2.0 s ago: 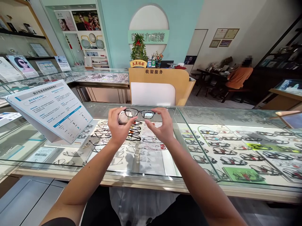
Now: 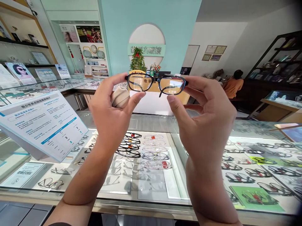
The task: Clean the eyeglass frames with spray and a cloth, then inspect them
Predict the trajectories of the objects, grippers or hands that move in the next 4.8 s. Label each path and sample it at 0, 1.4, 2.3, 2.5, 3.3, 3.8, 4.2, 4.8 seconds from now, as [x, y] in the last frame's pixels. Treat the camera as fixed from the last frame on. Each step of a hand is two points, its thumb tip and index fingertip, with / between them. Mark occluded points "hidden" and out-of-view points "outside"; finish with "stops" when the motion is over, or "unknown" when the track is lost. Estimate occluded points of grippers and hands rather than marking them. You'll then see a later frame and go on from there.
cream cleaning cloth: [120, 97] [128, 101] stops
left hand: [148, 94]/[131, 79] [149, 95]/[137, 76] [148, 94]/[135, 75] [146, 95]/[133, 74] [148, 93]/[132, 75] [149, 95]/[130, 73] [147, 94]/[129, 73] [147, 96]/[126, 73]
right hand: [173, 98]/[179, 78] [174, 97]/[181, 78] [171, 96]/[179, 76] [170, 95]/[181, 74] [170, 94]/[177, 79] [168, 95]/[175, 80] [170, 93]/[173, 81] [181, 87]/[174, 83]

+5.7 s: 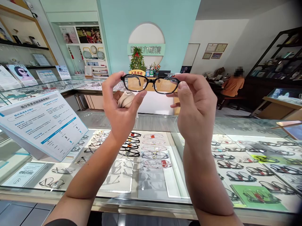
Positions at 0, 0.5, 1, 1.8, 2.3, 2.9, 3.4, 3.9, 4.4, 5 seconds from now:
black oval eyeglasses: [151, 84] [150, 84] [148, 84] [153, 86] [148, 84] [148, 86] [150, 88] [149, 89] [144, 90] [144, 81]
cream cleaning cloth: [126, 100] [126, 100] [126, 99] [128, 101] [123, 101] [125, 104] [127, 105] [127, 105] [127, 106] [133, 118]
left hand: [147, 95]/[122, 74] [146, 95]/[123, 73] [146, 96]/[125, 74] [149, 96]/[130, 76] [143, 94]/[119, 75] [144, 94]/[124, 78] [149, 98]/[129, 81] [148, 98]/[129, 81] [144, 89]/[129, 86] [141, 79]/[139, 90]
right hand: [181, 81]/[171, 77] [179, 81]/[172, 80] [177, 81]/[171, 80] [186, 81]/[170, 81] [181, 82]/[166, 82] [182, 81]/[165, 82] [180, 81]/[166, 82] [180, 81]/[166, 83] [170, 86]/[160, 85] [166, 94]/[154, 79]

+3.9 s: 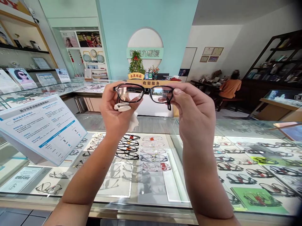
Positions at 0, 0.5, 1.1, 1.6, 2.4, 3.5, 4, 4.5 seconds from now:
black oval eyeglasses: [146, 94] [141, 94] [141, 86] [129, 88] [126, 168] stops
black round eyeglasses with yellow tag: [127, 156] [127, 156] [127, 156] [127, 156] [127, 156] [134, 141] [141, 132] [143, 133]
cream cleaning cloth: [125, 109] [126, 110] [131, 122] [115, 107] [121, 161] [122, 135] [130, 138] [132, 140]
left hand: [145, 102]/[127, 85] [141, 94]/[127, 90] [139, 84]/[137, 94] [134, 93]/[128, 98] [118, 165]/[118, 168] [129, 143]/[127, 142] [143, 133]/[137, 133] [145, 135]/[138, 135]
right hand: [176, 86]/[162, 87] [166, 91]/[157, 89] [162, 98]/[151, 84] [154, 105]/[146, 99] [162, 127]/[161, 128] [160, 126]/[170, 137] [152, 130]/[156, 144] [142, 138]/[149, 140]

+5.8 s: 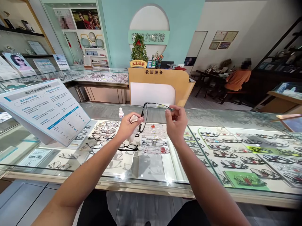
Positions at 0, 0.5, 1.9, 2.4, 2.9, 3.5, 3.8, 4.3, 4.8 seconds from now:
black round eyeglasses with yellow tag: [144, 117] [146, 119] [135, 111] [147, 114] [154, 113] [153, 113] [152, 114] [152, 114] [143, 120]
cream cleaning cloth: [134, 123] [135, 124] [129, 124] [138, 125] [119, 126] [96, 131] stops
small white spray bottle: [121, 114] [121, 114] [121, 114] [121, 114] [121, 114] [121, 114] [120, 114] [126, 113] [129, 119]
left hand: [145, 118]/[141, 120] [146, 120]/[143, 122] [137, 110]/[133, 113] [147, 119]/[144, 120] [124, 111]/[124, 109] [116, 116]/[113, 111] [124, 115]/[122, 113] [131, 109]/[131, 108] [132, 109]/[134, 120]
right hand: [168, 111]/[169, 109] [152, 116]/[153, 115] [156, 123]/[155, 112] [140, 127]/[142, 119] [148, 120]/[149, 116] [148, 120]/[148, 115] [148, 120]/[146, 116] [149, 119]/[146, 116] [142, 126]/[138, 125]

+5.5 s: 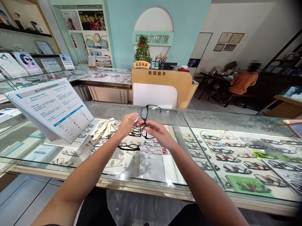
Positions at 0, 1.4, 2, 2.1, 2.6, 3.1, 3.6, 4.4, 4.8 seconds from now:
black round eyeglasses with yellow tag: [144, 121] [151, 116] stops
cream cleaning cloth: [103, 129] [103, 129] [108, 129] [108, 128] [106, 122] [112, 120] hidden [143, 139] [143, 135]
small white spray bottle: [136, 119] [123, 114] stops
left hand: [138, 111]/[136, 124] [124, 116]/[124, 113] [117, 118]/[114, 113] [113, 120]/[110, 118] [107, 112]/[105, 111] [120, 99]/[120, 107] [143, 112]/[137, 118] [151, 120]/[145, 121] [151, 123]/[152, 125]
right hand: [144, 127]/[139, 126] [150, 120]/[145, 117] [150, 120]/[146, 117] [150, 120]/[146, 116] [151, 119]/[147, 116] [152, 119]/[147, 116] [152, 120]/[146, 116] [151, 121]/[147, 119] [150, 122]/[149, 121]

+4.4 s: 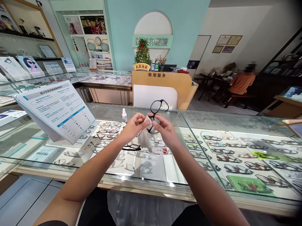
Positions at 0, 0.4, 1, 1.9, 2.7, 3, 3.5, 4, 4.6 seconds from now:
cream cleaning cloth: [145, 133] [145, 131] [144, 132] [150, 130] [149, 131] [149, 129] [145, 126] [145, 126] [150, 129]
left hand: [151, 120]/[145, 121] [151, 123]/[153, 125] [153, 129]/[153, 122] [150, 122]/[153, 127] [154, 126]/[153, 125] [154, 125]/[151, 124] [151, 125]/[144, 131] [150, 126]/[143, 132] [152, 121]/[147, 127]
right hand: [152, 121]/[148, 119] [151, 122]/[150, 122] [151, 123]/[146, 123] [154, 120]/[148, 124] [153, 120]/[146, 122] [152, 120]/[148, 125] [156, 120]/[156, 122] [157, 121]/[157, 124] [155, 117]/[154, 120]

